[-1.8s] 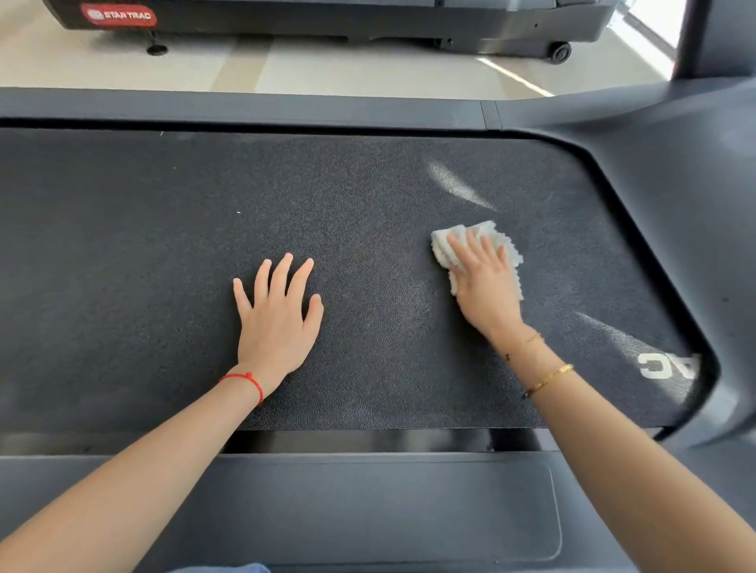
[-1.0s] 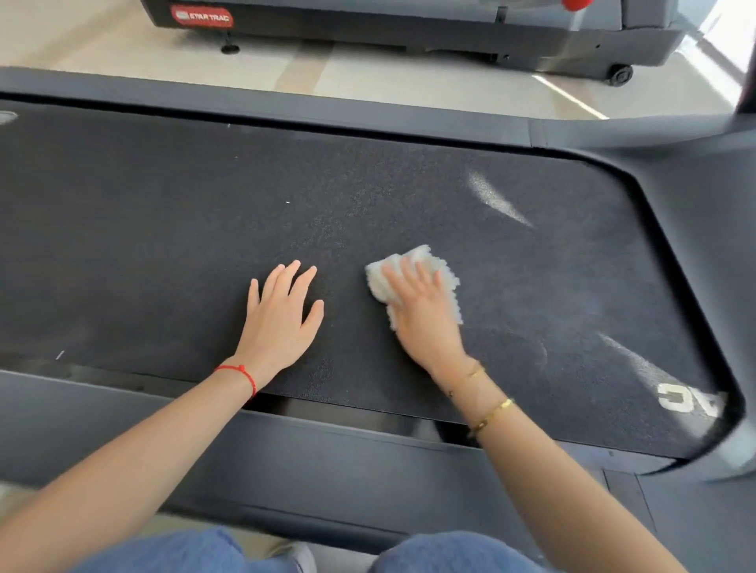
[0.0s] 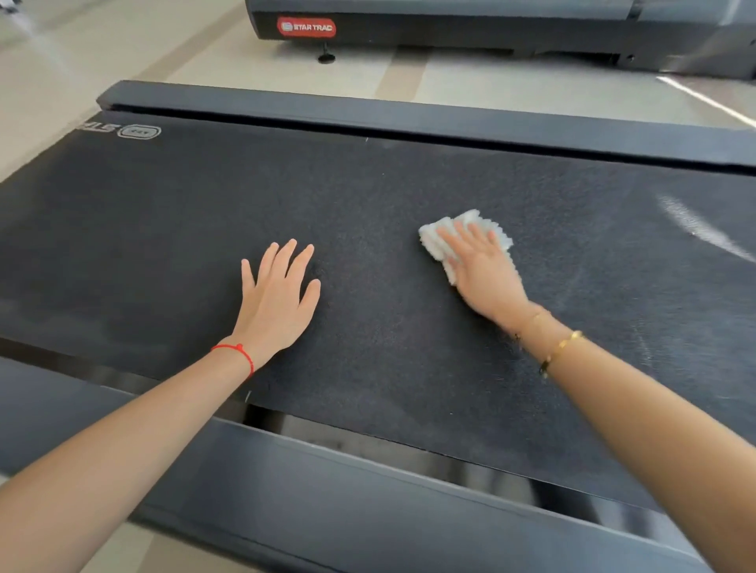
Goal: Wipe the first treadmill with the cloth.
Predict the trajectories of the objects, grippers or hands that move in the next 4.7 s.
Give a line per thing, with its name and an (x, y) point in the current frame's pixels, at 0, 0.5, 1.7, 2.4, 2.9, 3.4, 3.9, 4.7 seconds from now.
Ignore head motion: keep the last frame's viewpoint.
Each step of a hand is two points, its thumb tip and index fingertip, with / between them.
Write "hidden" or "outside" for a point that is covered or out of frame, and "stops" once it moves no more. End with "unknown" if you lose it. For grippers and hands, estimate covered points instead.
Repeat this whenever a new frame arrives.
white-grey cleaning cloth: (465, 246) (378, 278) (446, 281) (375, 275) (372, 316) (340, 267) (266, 261) (195, 245)
left hand: (311, 279)/(304, 244) (296, 281)/(290, 247) (294, 283)/(289, 249) (290, 281)/(286, 248) (284, 278)/(286, 249) (217, 295)/(212, 260) (106, 305)/(93, 271) (81, 281)/(77, 250)
right hand: (453, 257)/(446, 229) (376, 294)/(355, 265) (435, 290)/(426, 258) (364, 290)/(351, 255) (367, 338)/(342, 299) (327, 279)/(315, 250) (256, 278)/(244, 256) (182, 258)/(173, 234)

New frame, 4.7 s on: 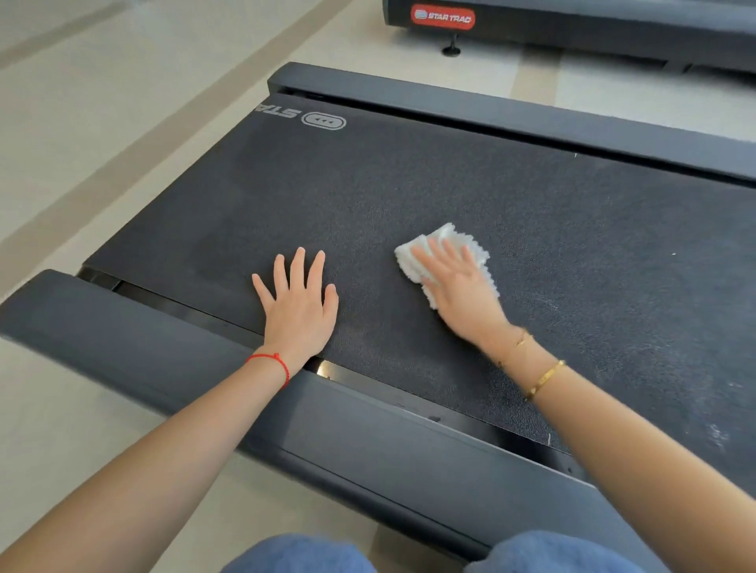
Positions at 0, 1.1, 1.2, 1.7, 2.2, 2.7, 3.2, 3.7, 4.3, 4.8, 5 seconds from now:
white-grey cleaning cloth: (445, 263) (414, 272) (437, 240) (421, 252) (410, 229) (464, 246) (519, 264) (471, 331) (408, 268) (367, 187) (344, 202)
left hand: (327, 287)/(317, 252) (324, 279)/(316, 245) (325, 276)/(315, 243) (324, 269)/(316, 237) (324, 271)/(316, 238) stops
right hand: (431, 276)/(419, 248) (413, 290)/(397, 256) (427, 255)/(419, 223) (420, 271)/(401, 239) (400, 243)/(385, 216) (450, 258)/(440, 224) (506, 273)/(497, 242) (472, 350)/(445, 312) (400, 284)/(384, 252) (354, 197)/(346, 176) (335, 214)/(316, 195)

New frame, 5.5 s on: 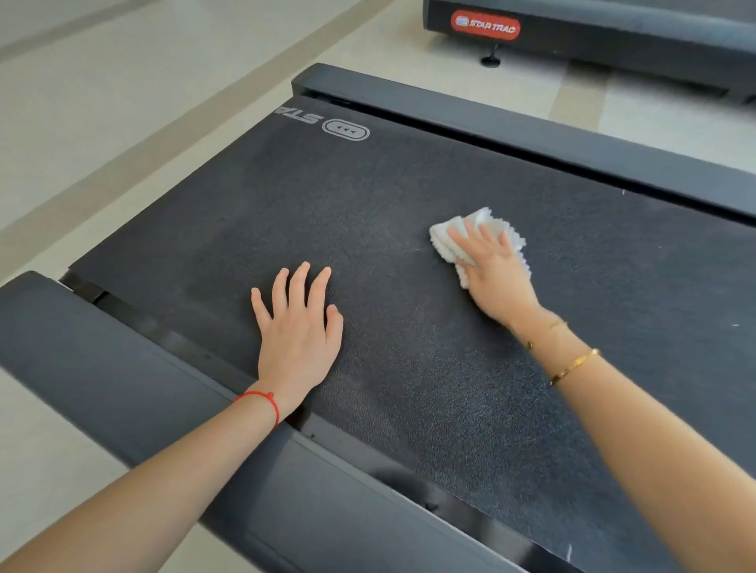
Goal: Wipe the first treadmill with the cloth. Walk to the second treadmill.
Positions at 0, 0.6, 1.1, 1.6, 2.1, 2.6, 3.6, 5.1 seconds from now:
white-grey cleaning cloth: (478, 246) (511, 307) (557, 378) (488, 424) (487, 421) (478, 431) hidden hidden
left hand: (327, 309)/(321, 272) (327, 310)/(322, 274) (337, 319)/(330, 281) (377, 341)/(372, 299) (379, 348)/(376, 307) (375, 374)/(382, 345) unknown
right hand: (468, 260)/(456, 230) (495, 317)/(489, 275) (546, 395)/(530, 350) (478, 447)/(459, 396) (502, 423)/(527, 380) (500, 416)/(506, 413) unknown

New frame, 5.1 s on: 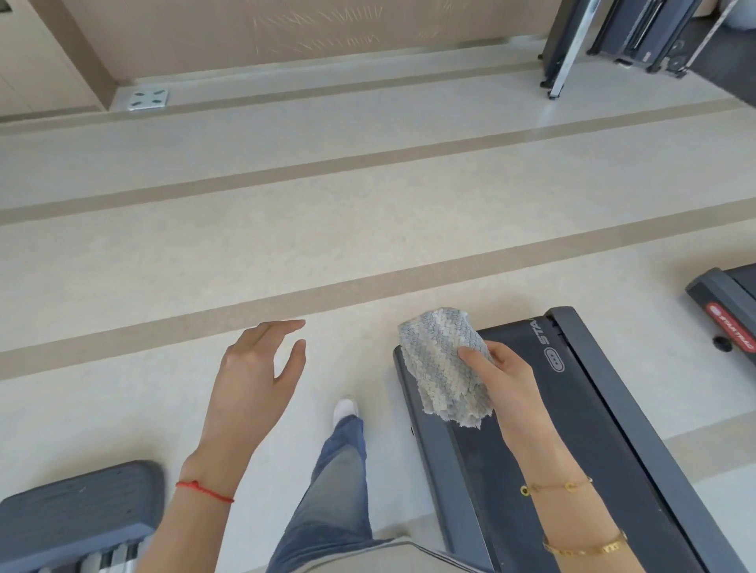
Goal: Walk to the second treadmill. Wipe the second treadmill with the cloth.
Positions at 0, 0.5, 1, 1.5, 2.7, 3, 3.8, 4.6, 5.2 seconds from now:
white-grey cleaning cloth: (446, 365) (393, 209) (443, 147) (570, 95) outside outside outside outside outside
left hand: (297, 348)/(300, 327) (283, 177)/(288, 165) (368, 101)/(374, 96) (515, 46)/(522, 45) outside outside outside outside outside
right hand: (461, 349)/(463, 346) (404, 196)/(407, 199) (455, 138)/(457, 144) (584, 88)/(585, 96) outside outside outside outside outside

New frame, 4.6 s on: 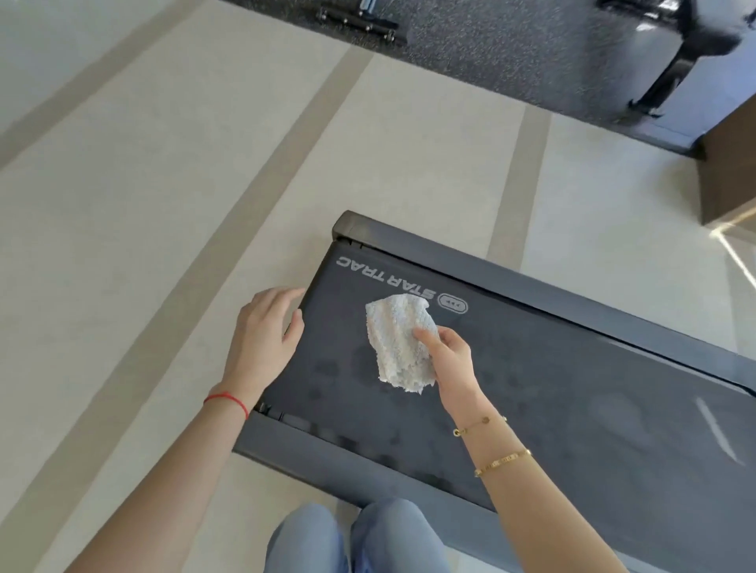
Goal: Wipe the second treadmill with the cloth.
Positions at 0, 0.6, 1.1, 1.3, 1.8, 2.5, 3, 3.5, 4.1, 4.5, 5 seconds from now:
white-grey cleaning cloth: (403, 341) (364, 361) (366, 348) (362, 326) (357, 311) (328, 289) (342, 295) (362, 328) (362, 378) (378, 362) (408, 337)
left hand: (292, 314)/(300, 295) (311, 371)/(313, 353) (317, 359)/(318, 341) (317, 361)/(317, 341) (311, 357)/(308, 337) (310, 357)/(307, 337) (310, 356)/(306, 337) (310, 357)/(307, 337) (310, 357)/(307, 339) (310, 357)/(308, 339) (320, 353)/(319, 336)
right hand: (415, 330)/(419, 333) (369, 360)/(377, 348) (357, 357)/(356, 337) (351, 333)/(350, 316) (354, 319)/(345, 303) (325, 296)/(318, 280) (341, 303)/(332, 289) (365, 337)/(354, 321) (361, 392)/(350, 372) (371, 371)/(367, 350) (397, 340)/(400, 322)

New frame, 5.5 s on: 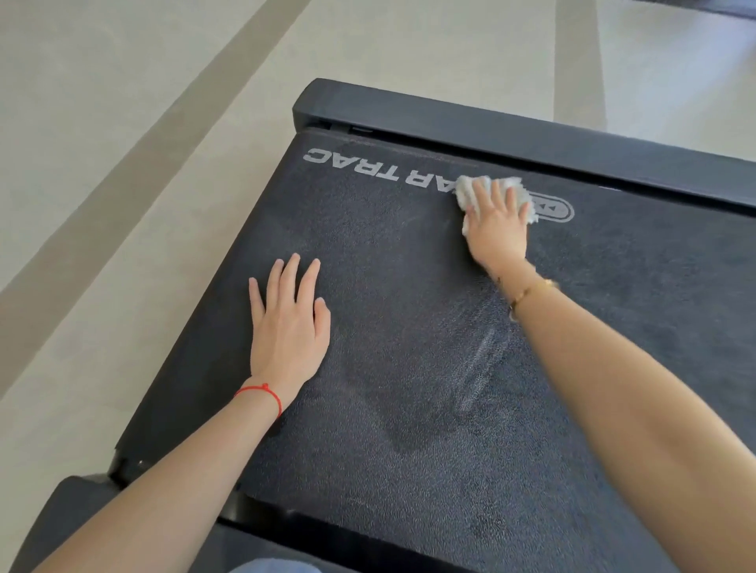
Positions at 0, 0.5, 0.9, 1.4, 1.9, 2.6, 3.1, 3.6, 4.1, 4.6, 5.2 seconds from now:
white-grey cleaning cloth: (496, 203) (451, 180) (399, 247) (418, 269) (311, 320) (267, 246) (274, 251) (348, 350) (382, 409) (403, 476) (486, 414)
left hand: (316, 299)/(311, 262) (314, 297)/(310, 260) (313, 299)/(307, 265) (285, 326)/(282, 293) (206, 426)/(198, 386) (187, 441)/(175, 399) (187, 438)/(175, 399) (190, 446)/(185, 404) (269, 399)/(270, 355) (342, 388)/(344, 343) (388, 369)/(378, 323)
right hand: (477, 220)/(479, 188) (440, 195)/(431, 166) (398, 266)/(378, 234) (403, 286)/(393, 249) (313, 339)/(293, 309) (249, 268)/(235, 232) (260, 268)/(245, 236) (347, 372)/(330, 333) (387, 435)/(360, 389) (411, 515)/(377, 468) (489, 442)/(460, 398)

